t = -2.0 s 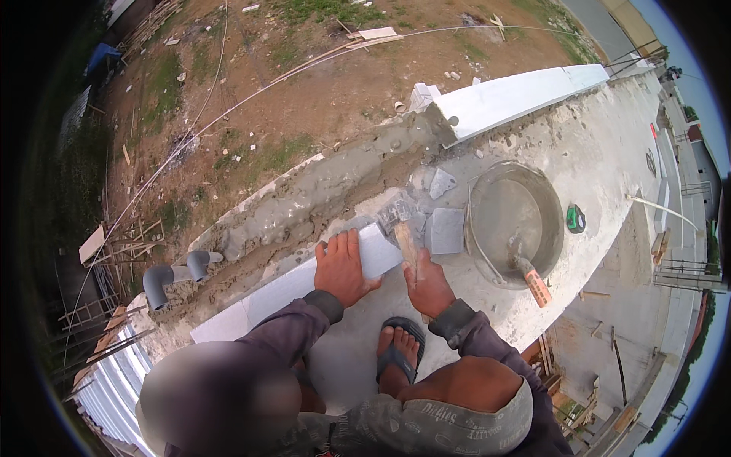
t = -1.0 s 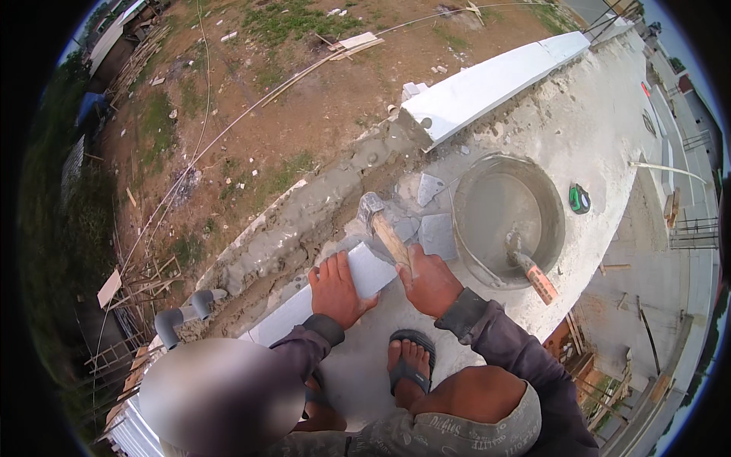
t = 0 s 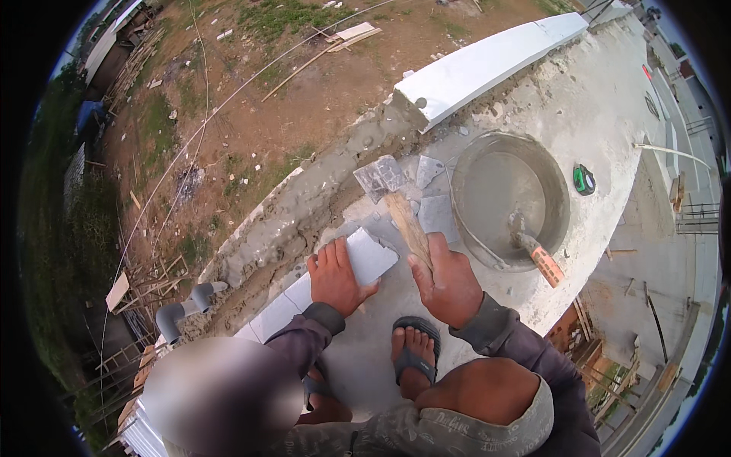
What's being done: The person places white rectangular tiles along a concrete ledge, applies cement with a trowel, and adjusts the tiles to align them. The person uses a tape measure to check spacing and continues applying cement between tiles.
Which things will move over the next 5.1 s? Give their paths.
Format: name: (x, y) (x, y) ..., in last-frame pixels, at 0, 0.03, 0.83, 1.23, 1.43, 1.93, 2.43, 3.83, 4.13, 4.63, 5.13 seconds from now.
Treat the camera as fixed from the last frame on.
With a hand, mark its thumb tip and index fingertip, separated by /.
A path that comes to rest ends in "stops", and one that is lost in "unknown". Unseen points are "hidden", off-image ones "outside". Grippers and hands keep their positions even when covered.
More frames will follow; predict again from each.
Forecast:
long white concrete block: (299, 297) (300, 299) (302, 290) (299, 291) (296, 292) (295, 297) (298, 294) (303, 283) (291, 233) (282, 209) (286, 185)
hatchet with wooden handle: (404, 219) (416, 210) (413, 255) (401, 262) (398, 250) (408, 255) (429, 269) (437, 288) stops
left hand: (375, 284)/(340, 239) (375, 284)/(340, 239) (367, 280)/(336, 237) (366, 280)/(331, 235) (364, 282)/(332, 236) (368, 281)/(334, 235) (375, 280)/(338, 232) (282, 353)/(238, 306) (267, 322)/(221, 267) (248, 297)/(210, 241) (243, 272)/(208, 217)
right hand: (416, 268)/(430, 256) (420, 267)/(435, 255) (417, 288)/(429, 277) (409, 293)/(420, 283) (404, 277)/(414, 268) (411, 281)/(423, 269) (427, 299)/(436, 288) (406, 231)/(342, 196) (404, 157)/(341, 131) (386, 156)/(335, 123) (376, 145)/(324, 111)

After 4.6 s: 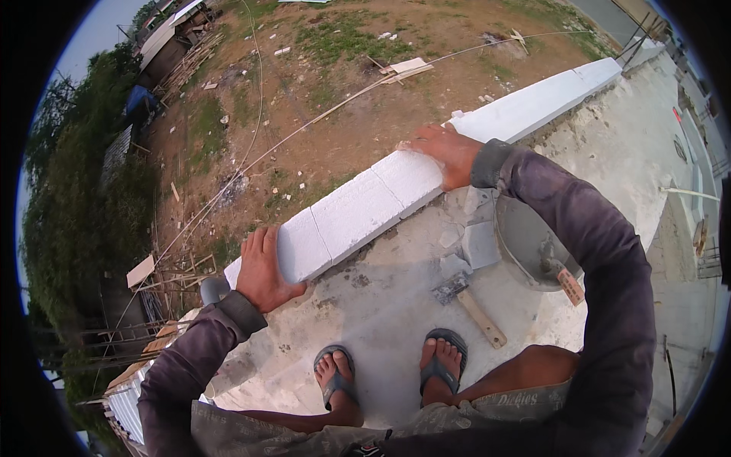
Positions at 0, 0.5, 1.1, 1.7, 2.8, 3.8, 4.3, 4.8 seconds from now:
long white concrete block: (348, 214) (354, 195) (360, 200) (364, 199) (363, 203) (349, 213) (363, 199) (386, 194)
left hand: (299, 287)/(275, 229) (298, 265)/(276, 210) (305, 267)/(283, 216) (308, 266)/(289, 218) (318, 263)/(297, 212) (356, 240)/(336, 199) (338, 236)/(316, 190) (342, 217)/(334, 191)
right hand: (442, 183)/(403, 149) (435, 174)/(393, 138) (434, 183)/(397, 149) (431, 184)/(398, 153) (446, 182)/(411, 145) unknown

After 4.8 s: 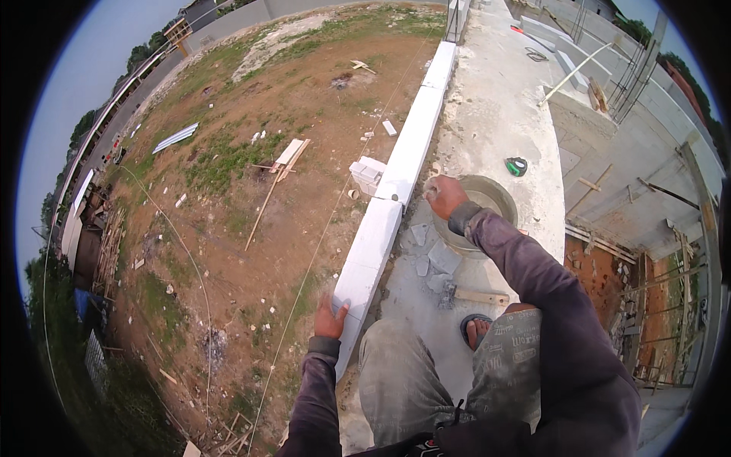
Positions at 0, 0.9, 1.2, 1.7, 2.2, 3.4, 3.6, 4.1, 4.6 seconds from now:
long white concrete block: (362, 272) (366, 278) (366, 278) (363, 275) (360, 273) (365, 294) (363, 292) stops
left hand: (346, 306)/(326, 294) (368, 244)/(363, 234) (370, 244)/(365, 235) (372, 289)/(347, 262) (385, 266)/(369, 238) (354, 377)/(319, 349) stops
right hand: (424, 197)/(427, 191) (366, 234)/(372, 214) (367, 237)/(373, 214) (466, 308)/(469, 293) (456, 306)/(460, 295) (459, 300)/(461, 292) (406, 285)/(397, 271) (372, 300)/(360, 290) (372, 291)/(362, 281)

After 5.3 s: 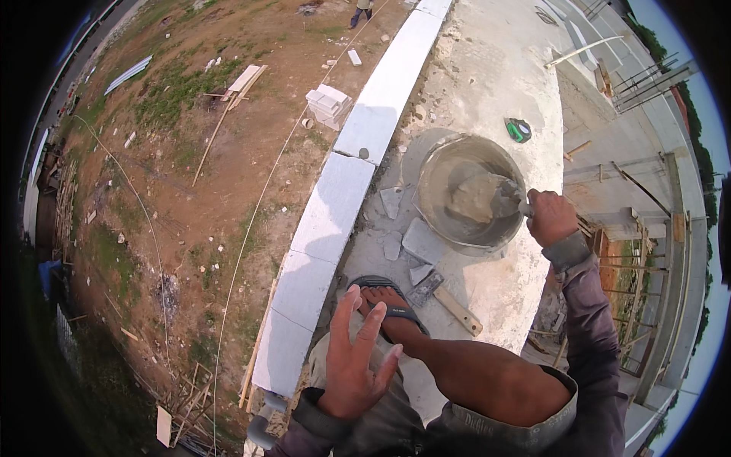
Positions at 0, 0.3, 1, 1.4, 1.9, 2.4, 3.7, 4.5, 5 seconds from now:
hatchet with wooden handle: (448, 302) (448, 302) (448, 302) (448, 302) (448, 302) (448, 302) (366, 220) (348, 207) (332, 255)
trowel with orange handle: (503, 201) (509, 195) (385, 144) (396, 153) (383, 143) (430, 124) (491, 221) stops
left hand: (399, 349)/(384, 305) (395, 343)/(384, 304) (373, 344)/(358, 309) (375, 348)/(357, 313) (377, 348)/(362, 314) (388, 352)/(377, 319) (341, 253)/(311, 221) (338, 254)/(311, 222) unknown
right hand: (534, 217)/(535, 209) (522, 226)/(535, 221) (413, 179)/(419, 167) (426, 187)/(431, 174) (407, 176)/(415, 166) (446, 137)/(454, 149) (373, 235)/(378, 225) (355, 219)/(362, 213) (343, 264)/(343, 254)

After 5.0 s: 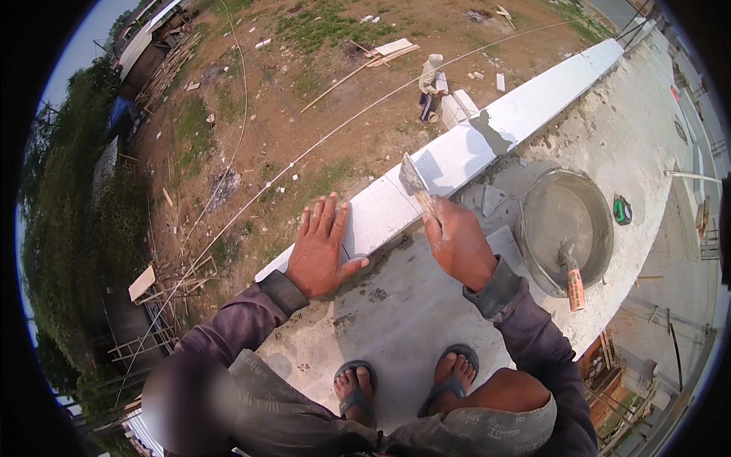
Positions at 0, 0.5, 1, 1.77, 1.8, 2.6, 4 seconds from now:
hatchet with wooden handle: (425, 200) (389, 218) (365, 240) (385, 313) (394, 316) (418, 324) (418, 324)
green and black tape measure: (621, 209) (621, 209) (621, 209) (621, 209) (621, 209) (616, 206) (394, 340)
right hand: (426, 217)/(431, 210) (394, 234)/(403, 228) (372, 255)/(378, 248) (390, 325)/(383, 302) (399, 327)/(393, 307) (608, 219)/(622, 195) (387, 359)/(370, 329)

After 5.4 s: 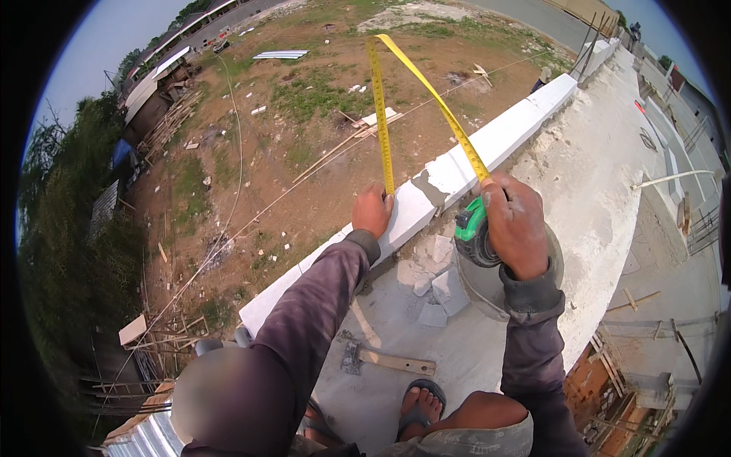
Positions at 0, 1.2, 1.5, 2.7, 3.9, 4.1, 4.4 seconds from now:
green and black tape measure: (480, 234) (433, 280) (316, 337) (307, 339) (473, 260) (466, 253) (461, 249)
left hand: (391, 198)/(383, 195) (340, 235)/(331, 232) (262, 297)/(254, 292) (263, 300)/(255, 295) (394, 192)/(385, 187) stops
right hand: (489, 185)/(482, 190) (441, 233)/(431, 239) (305, 294)/(308, 296) (298, 299)/(302, 297) (486, 216)/(472, 220) (475, 218)/(467, 219) (461, 222)/(462, 218)

